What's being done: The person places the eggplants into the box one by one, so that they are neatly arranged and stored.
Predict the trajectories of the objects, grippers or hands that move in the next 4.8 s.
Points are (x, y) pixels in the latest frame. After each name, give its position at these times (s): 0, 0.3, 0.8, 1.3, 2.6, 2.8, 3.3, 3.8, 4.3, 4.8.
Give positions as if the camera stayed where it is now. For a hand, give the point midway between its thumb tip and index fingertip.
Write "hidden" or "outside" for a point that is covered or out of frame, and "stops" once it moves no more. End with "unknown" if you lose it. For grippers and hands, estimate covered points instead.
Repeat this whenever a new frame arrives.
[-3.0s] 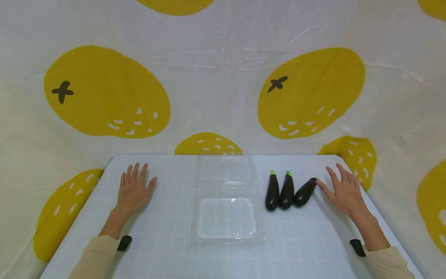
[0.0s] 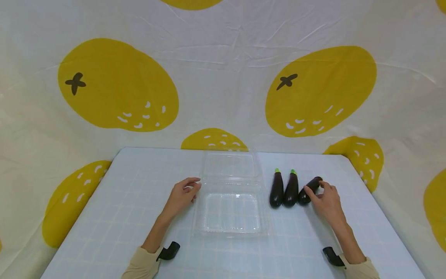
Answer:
dark purple eggplant: (310, 190) (311, 190) (312, 188) (311, 185) (294, 181) (290, 181) (278, 180) (267, 181) (254, 185) (243, 194)
right hand: (316, 188) (318, 187) (320, 188) (315, 187) (297, 183) (292, 184) (280, 184) (269, 185) (255, 189) (243, 198)

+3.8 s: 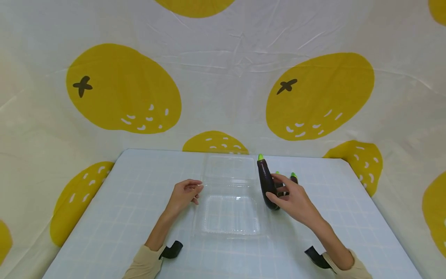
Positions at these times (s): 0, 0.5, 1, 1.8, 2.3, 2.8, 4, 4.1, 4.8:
dark purple eggplant: (267, 183) (254, 186) (244, 195) (234, 211) (229, 223) (229, 227) stops
right hand: (269, 187) (256, 190) (244, 199) (235, 215) (232, 223) (233, 230) (243, 212) (245, 210) (262, 195)

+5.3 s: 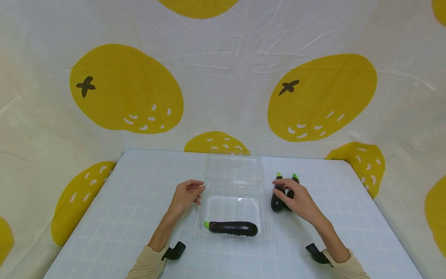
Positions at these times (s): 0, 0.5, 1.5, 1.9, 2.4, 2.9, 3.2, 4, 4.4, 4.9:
right hand: (275, 190) (284, 185) (295, 186) (294, 187) (294, 187) (298, 187) (297, 190) (299, 189) (296, 187) (292, 185)

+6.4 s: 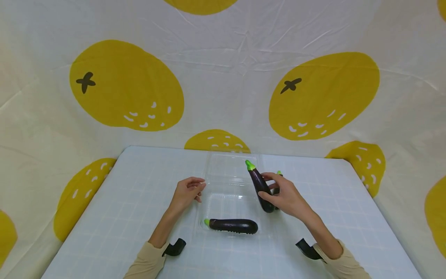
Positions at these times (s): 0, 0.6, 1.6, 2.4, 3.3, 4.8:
dark purple eggplant: (260, 187) (246, 192) (234, 202) (233, 207) (232, 209) (234, 212)
right hand: (260, 186) (245, 192) (234, 204) (233, 209) (234, 210) (242, 203)

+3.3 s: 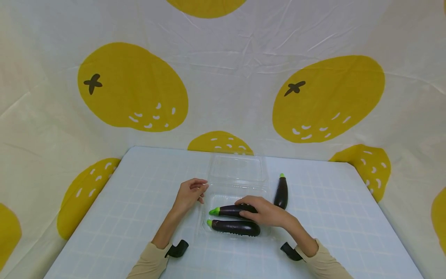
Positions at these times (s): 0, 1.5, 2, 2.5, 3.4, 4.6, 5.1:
right hand: (237, 212) (244, 205) (255, 198) (267, 188) (284, 183) (285, 187) (282, 189)

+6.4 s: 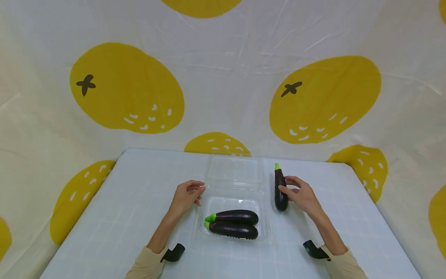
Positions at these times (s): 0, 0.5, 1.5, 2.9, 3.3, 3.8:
dark purple eggplant: (280, 188) (281, 186) (270, 183) (245, 189) (240, 192) (236, 195)
right hand: (282, 183) (283, 180) (270, 180) (243, 187) (239, 191) (233, 196)

